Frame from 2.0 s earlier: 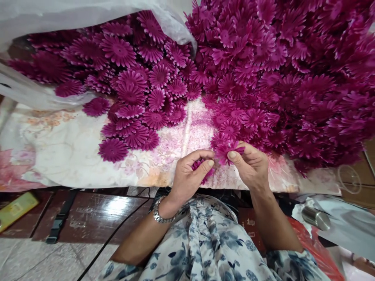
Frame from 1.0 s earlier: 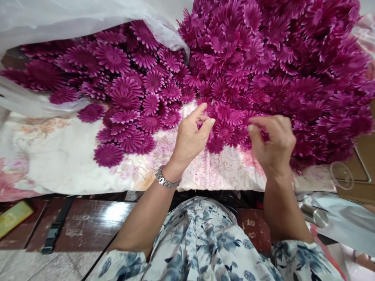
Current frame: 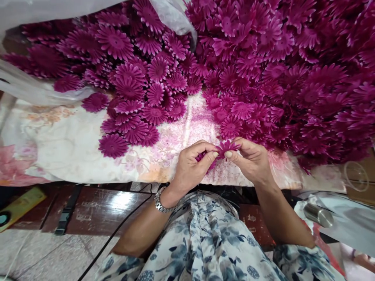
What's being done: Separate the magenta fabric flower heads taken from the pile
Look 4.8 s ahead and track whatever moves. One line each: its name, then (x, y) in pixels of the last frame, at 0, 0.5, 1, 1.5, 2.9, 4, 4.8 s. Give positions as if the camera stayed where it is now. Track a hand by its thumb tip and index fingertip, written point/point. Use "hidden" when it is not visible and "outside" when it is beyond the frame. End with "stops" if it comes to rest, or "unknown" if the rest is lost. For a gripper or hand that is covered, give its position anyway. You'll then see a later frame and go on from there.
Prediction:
small stack of magenta fabric flower heads: (206, 158) (200, 163) (211, 162) (208, 164) (204, 160) (207, 150) (205, 150)
magenta fabric flower head: (227, 148) (226, 155) (224, 157) (220, 156) (267, 116) hidden hidden
left hand: (218, 152)/(219, 155) (210, 152)/(212, 149) (218, 160)/(220, 165) (214, 159)/(218, 163) (209, 141)/(208, 144) (216, 154)/(215, 135) (208, 147)/(209, 133)
right hand: (224, 153)/(226, 155) (226, 150)/(234, 164) (225, 158)/(231, 167) (222, 162)/(223, 163) (260, 121)/(259, 116) (214, 148)/(215, 150) (206, 147)/(207, 153)

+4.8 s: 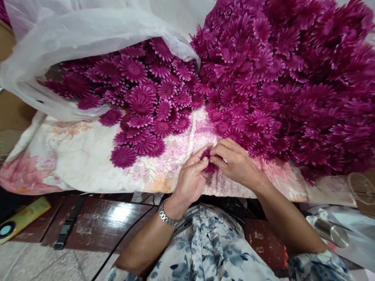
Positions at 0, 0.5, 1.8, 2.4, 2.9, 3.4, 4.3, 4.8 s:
small stack of magenta fabric flower heads: (209, 160) (210, 148) (214, 135) (212, 136) stops
left hand: (211, 158)/(213, 145) (209, 145)/(209, 132) (213, 131)/(214, 120) (211, 132)/(213, 122) (214, 132)/(214, 122) (215, 134)/(217, 125) (212, 132)/(214, 127) (212, 130)/(214, 127)
right hand: (210, 158)/(211, 163) (223, 128)/(225, 127) (245, 108)/(247, 101) (249, 106)/(256, 98) (253, 104)/(256, 106) (215, 130)/(215, 131) (220, 127)/(222, 134) (219, 127)/(223, 127)

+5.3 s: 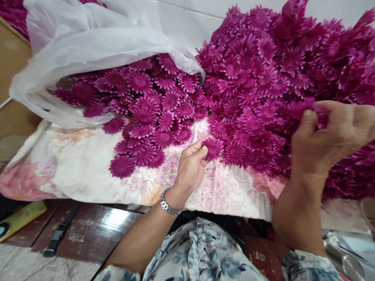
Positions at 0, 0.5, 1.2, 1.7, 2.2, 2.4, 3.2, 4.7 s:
right hand: (242, 137)/(241, 140) (216, 145)/(219, 150) (211, 148)/(213, 152) (253, 128)/(264, 118) (223, 140)/(224, 146) (219, 145)/(222, 148) (253, 125)/(259, 121) (251, 124)/(251, 128)

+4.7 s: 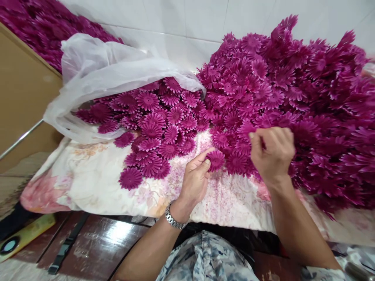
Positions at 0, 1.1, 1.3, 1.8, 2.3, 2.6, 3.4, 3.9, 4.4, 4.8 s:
small stack of magenta fabric flower heads: (215, 160) (214, 160) (214, 163) (213, 158) (217, 158) (216, 159) (223, 167) (215, 159) stops
left hand: (215, 160)/(215, 149) (214, 159)/(214, 147) (215, 161)/(216, 148) (213, 158)/(212, 144) (214, 160)/(215, 146) (220, 162)/(218, 162) (223, 163)/(216, 167) (217, 159)/(210, 158) (213, 160)/(206, 151) (219, 162)/(215, 161)
right hand: (251, 135)/(252, 138) (235, 146)/(240, 140) (212, 161)/(217, 167) (220, 156)/(219, 150) (220, 158)/(223, 161) (220, 154)/(231, 164) (263, 130)/(268, 121) (213, 162)/(216, 164) (214, 162)/(216, 160) (219, 161)/(223, 165)

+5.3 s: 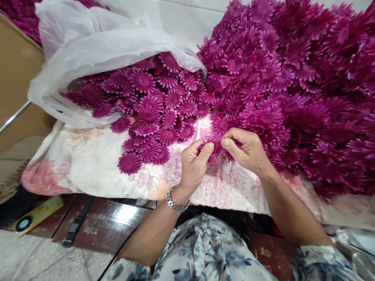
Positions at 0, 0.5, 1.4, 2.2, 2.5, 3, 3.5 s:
small stack of magenta fabric flower heads: (213, 148) (217, 149) (216, 148) (219, 151) (205, 143) (217, 150) (221, 150)
left hand: (214, 143)/(208, 156) (217, 143)/(208, 156) (221, 149)/(218, 151) (221, 152)/(210, 155) (209, 145)/(200, 149) (226, 152)/(218, 153) (227, 156)/(223, 156)
right hand: (221, 142)/(224, 147) (234, 130)/(233, 136) (219, 146)/(220, 148) (229, 150)/(228, 154) (239, 145)/(241, 149) (227, 150)/(230, 145) (229, 152)/(231, 156)

